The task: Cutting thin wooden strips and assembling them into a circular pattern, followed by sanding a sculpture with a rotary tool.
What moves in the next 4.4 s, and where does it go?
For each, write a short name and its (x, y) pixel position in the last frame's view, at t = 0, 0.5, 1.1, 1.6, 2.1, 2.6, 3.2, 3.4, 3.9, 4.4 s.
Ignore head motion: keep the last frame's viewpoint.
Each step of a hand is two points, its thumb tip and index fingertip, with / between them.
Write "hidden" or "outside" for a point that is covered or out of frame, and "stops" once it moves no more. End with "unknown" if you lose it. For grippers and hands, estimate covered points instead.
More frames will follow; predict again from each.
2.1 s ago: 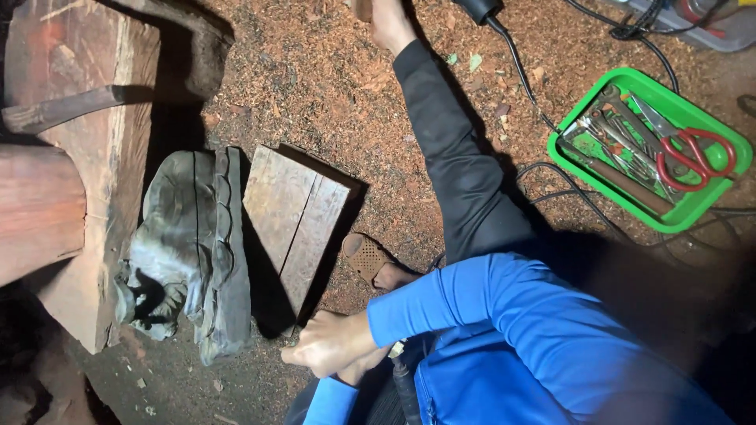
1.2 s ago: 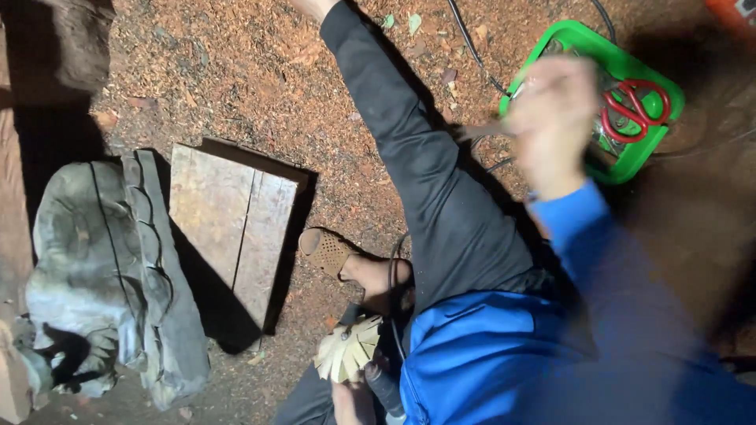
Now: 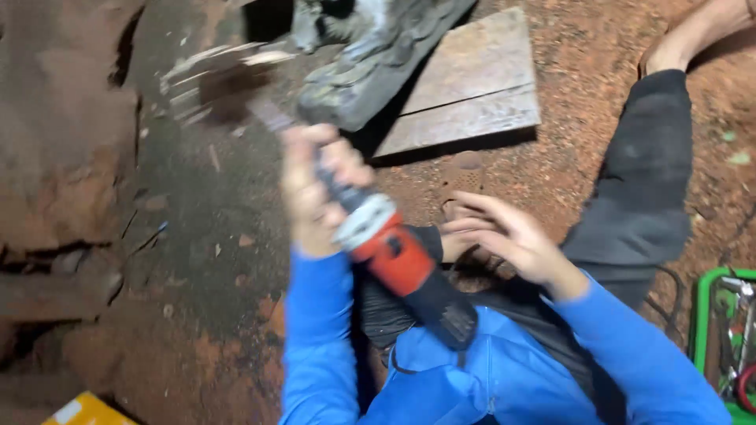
red and black rotary tool with sanding wheel: (380, 240) (374, 227) (374, 228) (312, 216) (333, 220) (416, 236) (415, 233) (423, 240) (433, 244) (420, 244)
left hand: (292, 139)/(324, 134) (318, 179)/(328, 176) (328, 187)/(331, 186) (281, 182)/(286, 186) (299, 184)/(304, 187) (366, 184)/(370, 187) (365, 183)/(370, 186) (369, 189)/(378, 192) (378, 196)/(383, 198) (376, 181)/(381, 185)
right hand: (491, 237)/(470, 203) (387, 239)/(382, 236) (395, 223)/(392, 225) (382, 243)/(349, 213) (401, 252)/(374, 220) (491, 309)/(474, 248) (490, 298)/(467, 239) (503, 308)/(481, 247) (513, 312)/(489, 251) (483, 320)/(471, 256)

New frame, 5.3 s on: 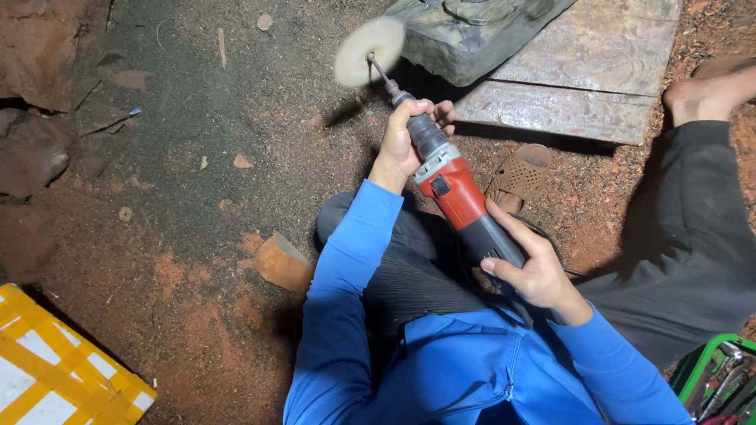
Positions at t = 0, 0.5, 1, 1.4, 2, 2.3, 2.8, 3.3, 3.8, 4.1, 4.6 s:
red and black rotary tool with sanding wheel: (449, 189) (449, 187) (437, 206) (444, 216) (492, 209) (502, 215) (471, 198) (428, 185) (441, 216) (446, 221) (418, 187)
left hand: (423, 103)/(428, 111) (421, 101)/(426, 108) (460, 108)/(466, 108) (461, 111)/(463, 111) (517, 120)/(515, 107) (521, 123)/(519, 114) (481, 108)/(481, 102) (432, 94)/(430, 89) (443, 132)/(444, 118) (445, 139)/(447, 125) (404, 104)/(408, 99)
right hand: (479, 271)/(486, 210) (482, 269)/(488, 210) (434, 313)/(459, 234) (450, 324)/(469, 244) (503, 327)/(526, 228) (522, 332)/(537, 232) (495, 312)/(505, 215) (441, 286)/(459, 200) (459, 319)/(470, 238) (470, 323)/(476, 244) (440, 280)/(446, 203)

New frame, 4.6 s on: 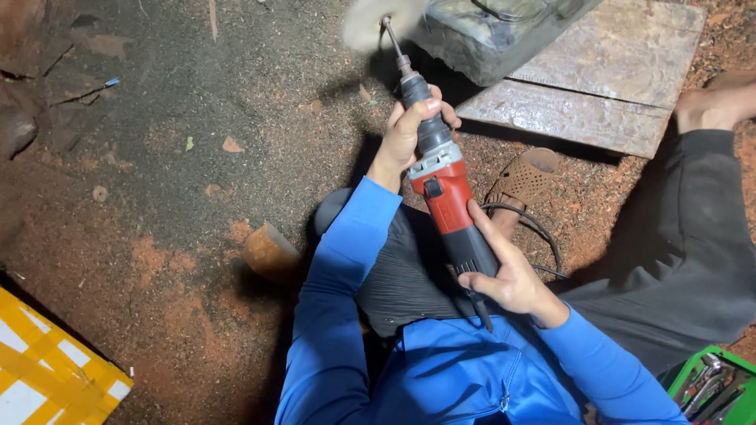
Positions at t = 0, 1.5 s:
red and black rotary tool with sanding wheel: (442, 189) (475, 221)
left hand: (435, 102)/(437, 96) (508, 135)/(508, 123)
right hand: (457, 285)/(470, 207) (459, 331)/(488, 253)

